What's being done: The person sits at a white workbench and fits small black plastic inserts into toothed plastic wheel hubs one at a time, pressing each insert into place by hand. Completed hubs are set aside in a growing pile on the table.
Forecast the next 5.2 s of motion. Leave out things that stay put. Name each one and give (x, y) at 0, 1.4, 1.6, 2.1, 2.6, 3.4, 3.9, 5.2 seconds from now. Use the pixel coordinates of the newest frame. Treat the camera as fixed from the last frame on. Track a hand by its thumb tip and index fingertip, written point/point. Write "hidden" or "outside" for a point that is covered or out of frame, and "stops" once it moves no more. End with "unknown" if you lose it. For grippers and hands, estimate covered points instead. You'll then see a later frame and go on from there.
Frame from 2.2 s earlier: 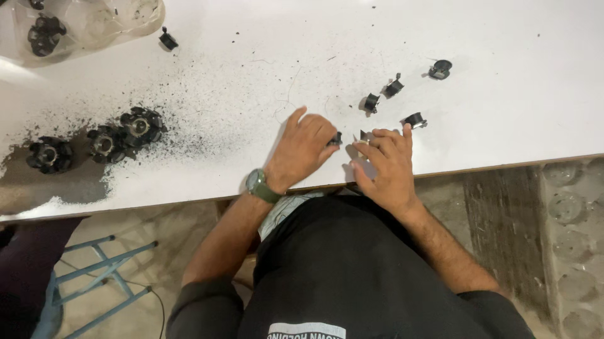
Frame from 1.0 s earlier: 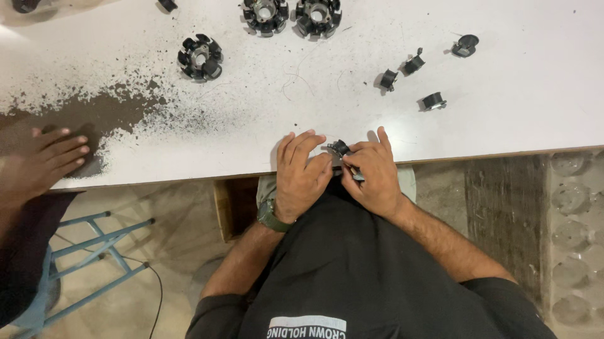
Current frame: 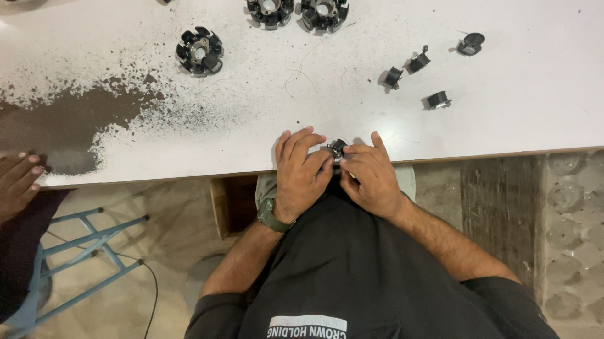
small black plastic insert: (337, 148) (330, 149) (332, 150) (333, 153) (335, 154) (344, 153) (371, 128) hidden
small blade tool with pale handle: (347, 169) (342, 132) (344, 134) (341, 136) (349, 138) (359, 178) hidden (332, 42)
black toothed hub with metal center: (324, 10) (324, 10) (324, 10) (324, 10) (324, 10) (324, 10) (324, 10) (312, 61)
black toothed hub with metal center: (270, 8) (270, 8) (270, 8) (270, 8) (270, 8) (270, 8) (270, 8) (265, 67)
left hand: (329, 159)/(328, 154) (319, 161)/(321, 138) (316, 156)/(318, 149) (324, 157)/(326, 150) (319, 159)/(319, 155) (333, 161)/(329, 158) (346, 158)/(345, 151) (320, 84)/(288, 53)
right hand: (345, 167)/(344, 164) (333, 161)/(338, 141) (334, 162)/(341, 143) (335, 166)/(339, 146) (340, 164)/(345, 147) (349, 170)/(350, 165) (376, 149)/(370, 137) (321, 32)/(314, 25)

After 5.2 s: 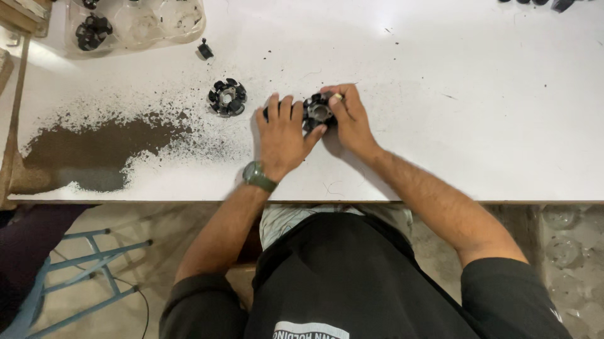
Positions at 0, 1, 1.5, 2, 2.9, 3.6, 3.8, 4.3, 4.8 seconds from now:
small blade tool with pale handle: (337, 97) (381, 183) (357, 180) (351, 171) (353, 193) (350, 191) (352, 192) (355, 191) (354, 185)
black toothed hub with metal center: (319, 111) (329, 179) (331, 180) (326, 180) (330, 187) stops
black toothed hub with metal center: (278, 113) (260, 152) stops
left hand: (325, 130)/(299, 102) (350, 196)/(337, 155) (336, 186)/(326, 171) (301, 195)/(296, 181) (330, 186)/(329, 176) (332, 184)/(327, 183) (334, 185)/(328, 184) (333, 183)/(326, 169) (329, 183)/(322, 172)
right hand: (328, 89)/(322, 83) (384, 189)/(388, 183) (349, 181)/(356, 172) (348, 175)/(352, 168) (346, 192)/(348, 183) (344, 190)/(346, 183) (347, 192)/(348, 184) (351, 191)/(353, 184) (347, 182)/(351, 177)

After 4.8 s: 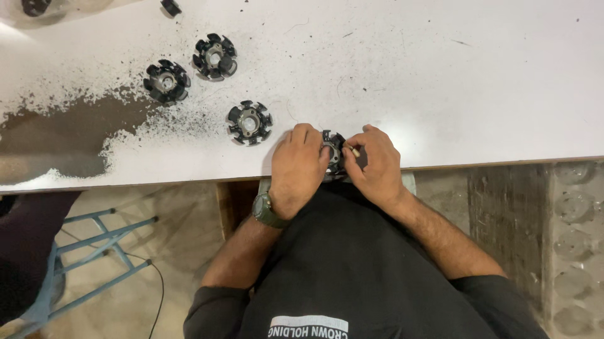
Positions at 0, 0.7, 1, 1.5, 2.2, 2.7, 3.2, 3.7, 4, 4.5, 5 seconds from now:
small blade tool with pale handle: (354, 152) (351, 151) (350, 149) (349, 162) (347, 166) (408, 109) (372, 150) (350, 150) (349, 151) (348, 161) (346, 160)
black toothed hub with metal center: (328, 154) (327, 154) (326, 154) (331, 158) (330, 156) (392, 108) (411, 90) stops
black toothed hub with metal center: (249, 122) (249, 122) (249, 122) (249, 122) (249, 122) (251, 121) (320, 147) (323, 151) stops
left hand: (327, 151)/(320, 140) (323, 141)/(324, 133) (317, 153)/(320, 144) (320, 150)/(321, 141) (320, 156)/(319, 152) (275, 137)/(232, 109) (315, 165)/(331, 108) (326, 149)/(321, 141) (325, 153)/(318, 144) (325, 153)/(324, 144) (330, 152)/(329, 146)
right hand: (346, 149)/(351, 143) (344, 150)/(346, 144) (343, 148)/(345, 141) (338, 162)/(339, 151) (338, 159)/(340, 153) (396, 105)/(402, 99) (370, 155)/(378, 148) (345, 152)/(347, 143) (343, 151)/(346, 143) (343, 159)/(344, 151) (341, 158)/(342, 151)

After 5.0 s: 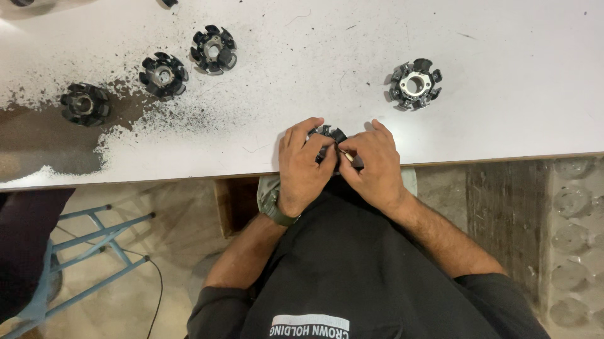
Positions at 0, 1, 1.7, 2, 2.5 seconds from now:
small blade tool with pale handle: (347, 156) (351, 154) (356, 146) (354, 145) (352, 141)
left hand: (331, 148)/(330, 142) (332, 148)/(328, 147) (327, 147)/(317, 139) (318, 141)/(314, 134) (322, 150)/(325, 140)
right hand: (342, 154)/(344, 147) (348, 155)/(347, 147) (350, 146)/(352, 140) (347, 145)/(350, 139) (346, 142)/(347, 134)

